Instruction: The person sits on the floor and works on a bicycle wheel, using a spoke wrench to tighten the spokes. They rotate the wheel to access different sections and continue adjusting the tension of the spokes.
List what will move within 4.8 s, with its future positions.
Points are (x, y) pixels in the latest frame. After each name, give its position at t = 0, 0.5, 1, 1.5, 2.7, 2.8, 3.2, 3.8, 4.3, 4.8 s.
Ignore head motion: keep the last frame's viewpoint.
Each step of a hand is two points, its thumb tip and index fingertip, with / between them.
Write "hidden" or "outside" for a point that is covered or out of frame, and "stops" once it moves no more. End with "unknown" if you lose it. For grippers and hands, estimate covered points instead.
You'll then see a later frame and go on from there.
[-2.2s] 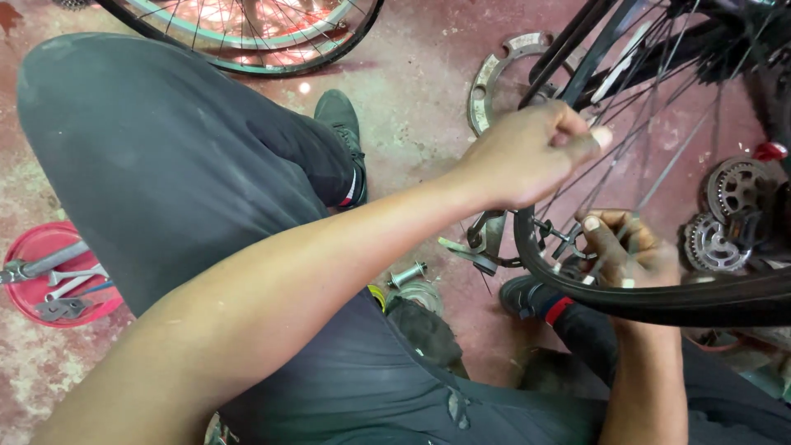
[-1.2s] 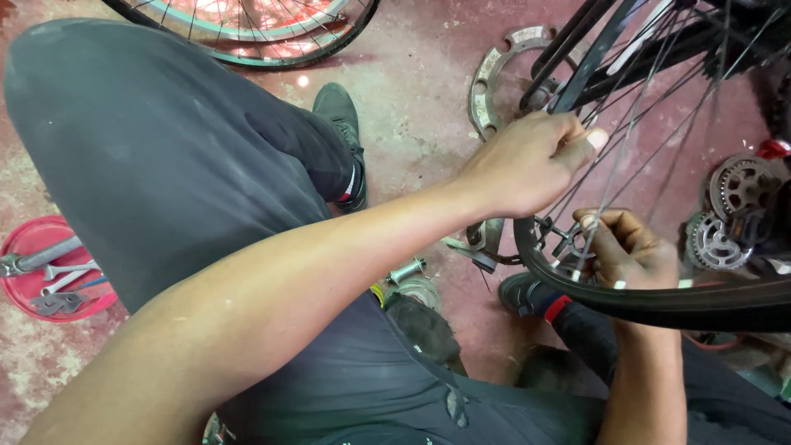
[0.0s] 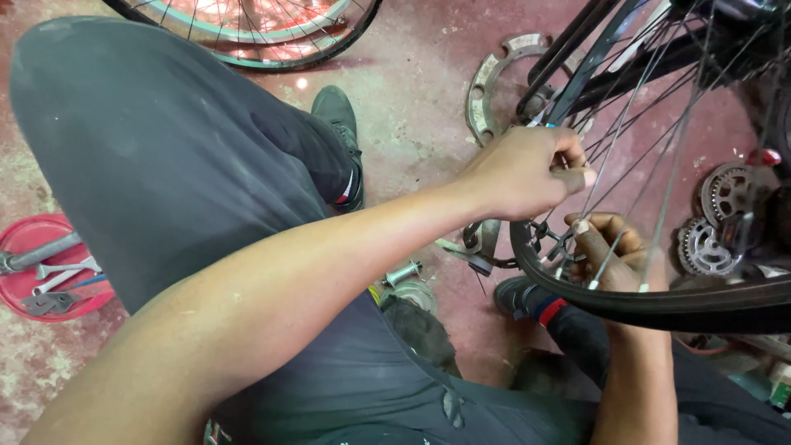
black-rimmed bicycle wheel with white reflector: (665, 158) (665, 158) (664, 158) (674, 171) (677, 185) (677, 186) (672, 183) (671, 181) (674, 188) (675, 189)
left hand: (579, 178)/(574, 182) (597, 179)/(578, 186) (562, 175)/(561, 174) (585, 186)/(584, 194) (580, 187)/(582, 205) (578, 189)/(582, 203) (580, 186)/(585, 200) (580, 189)/(585, 203) (582, 189)/(578, 205) (581, 190)/(579, 206)
right hand: (581, 228)/(572, 224) (579, 228)/(572, 225) (578, 227)/(574, 225) (572, 233)/(577, 213) (554, 230)/(572, 228) (553, 230)/(572, 224) (570, 224)/(598, 212) (565, 228)/(589, 216) (550, 230)/(572, 222) (571, 221)/(571, 243)

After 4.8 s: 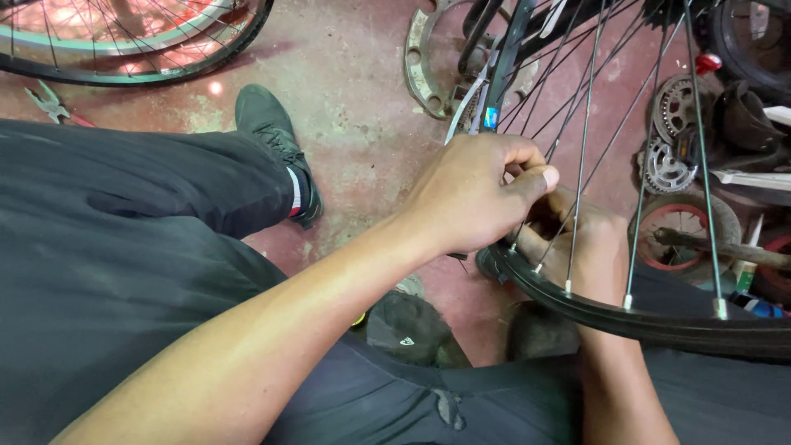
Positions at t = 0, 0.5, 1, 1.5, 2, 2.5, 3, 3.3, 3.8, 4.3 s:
black-rimmed bicycle wheel with white reflector: (639, 168) (640, 166) (645, 168) (641, 165) (634, 170) (631, 170) (625, 172) stops
small silver spoke wrench: hidden hidden hidden (566, 184) (560, 183) (557, 185) (551, 188) (547, 193) stops
left hand: (538, 183)/(539, 198) (535, 180)/(538, 198) (545, 187)/(543, 204) (530, 148)/(524, 127) (556, 117)/(547, 146) (537, 134)/(532, 129) (556, 132)/(543, 120) (569, 137)/(578, 155) (571, 119)/(557, 150) (556, 121)/(543, 147)
right hand: (535, 206)/(538, 230) (505, 226)/(522, 210) (508, 225)/(517, 200) (554, 196)/(569, 164) (556, 198)/(568, 162) (553, 197)/(565, 173) (548, 199)/(554, 172) (549, 204)/(560, 182) (545, 204)/(552, 176) (542, 204)/(553, 173)

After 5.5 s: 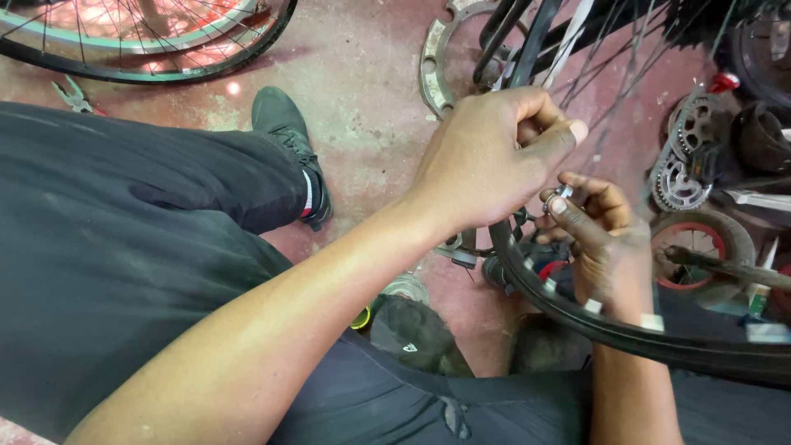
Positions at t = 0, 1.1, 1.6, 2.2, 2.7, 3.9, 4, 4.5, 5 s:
black-rimmed bicycle wheel with white reflector: (648, 173) (693, 172) (700, 178) (752, 190) (737, 187) (732, 186) (727, 184) (706, 176) (740, 180)
small silver spoke wrench: (559, 195) (584, 191) (577, 191) (582, 199) (583, 200) (578, 199) (576, 198) stops
left hand: (564, 135)/(557, 151) (558, 122)/(538, 116) (562, 130)/(554, 141) (622, 109)/(592, 155) (604, 114)/(578, 156) (591, 119)/(566, 160) (587, 120)/(565, 153) (561, 130)/(547, 141) (617, 125)/(603, 162)
right hand: (556, 207)/(567, 177) (573, 198)/(589, 178) (571, 200)/(582, 178) (575, 212)/(588, 180) (576, 211)/(590, 182) (571, 210)/(583, 183) (571, 210)/(587, 186) (561, 204)/(576, 185) (562, 205)/(581, 185)

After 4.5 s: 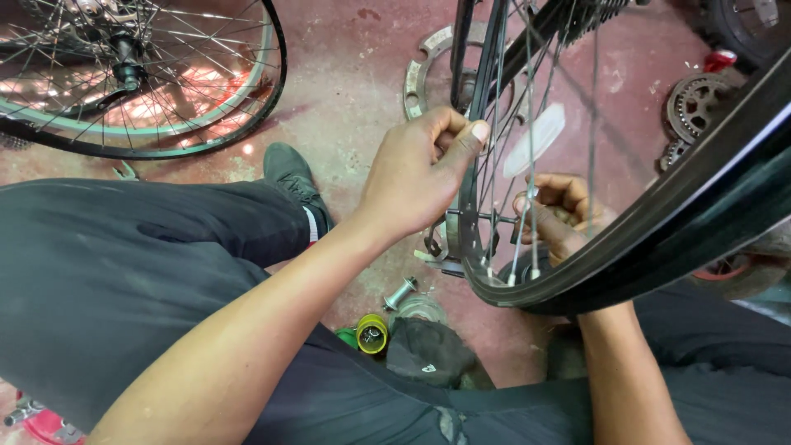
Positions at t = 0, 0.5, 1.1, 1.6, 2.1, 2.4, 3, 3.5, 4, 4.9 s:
black-rimmed bicycle wheel with white reflector: (613, 151) (617, 148) (616, 141) (593, 140) (593, 137) (599, 135) (610, 132) (604, 131) (597, 131) (587, 135)
left hand: (477, 135)/(474, 147) (499, 123)/(510, 156) (478, 116)/(480, 139) (485, 113)/(501, 150) (479, 111)/(488, 154) (482, 123)/(475, 149) (480, 141)/(461, 139) (474, 130)/(466, 137) (486, 143)/(486, 162) (485, 128)/(465, 99)

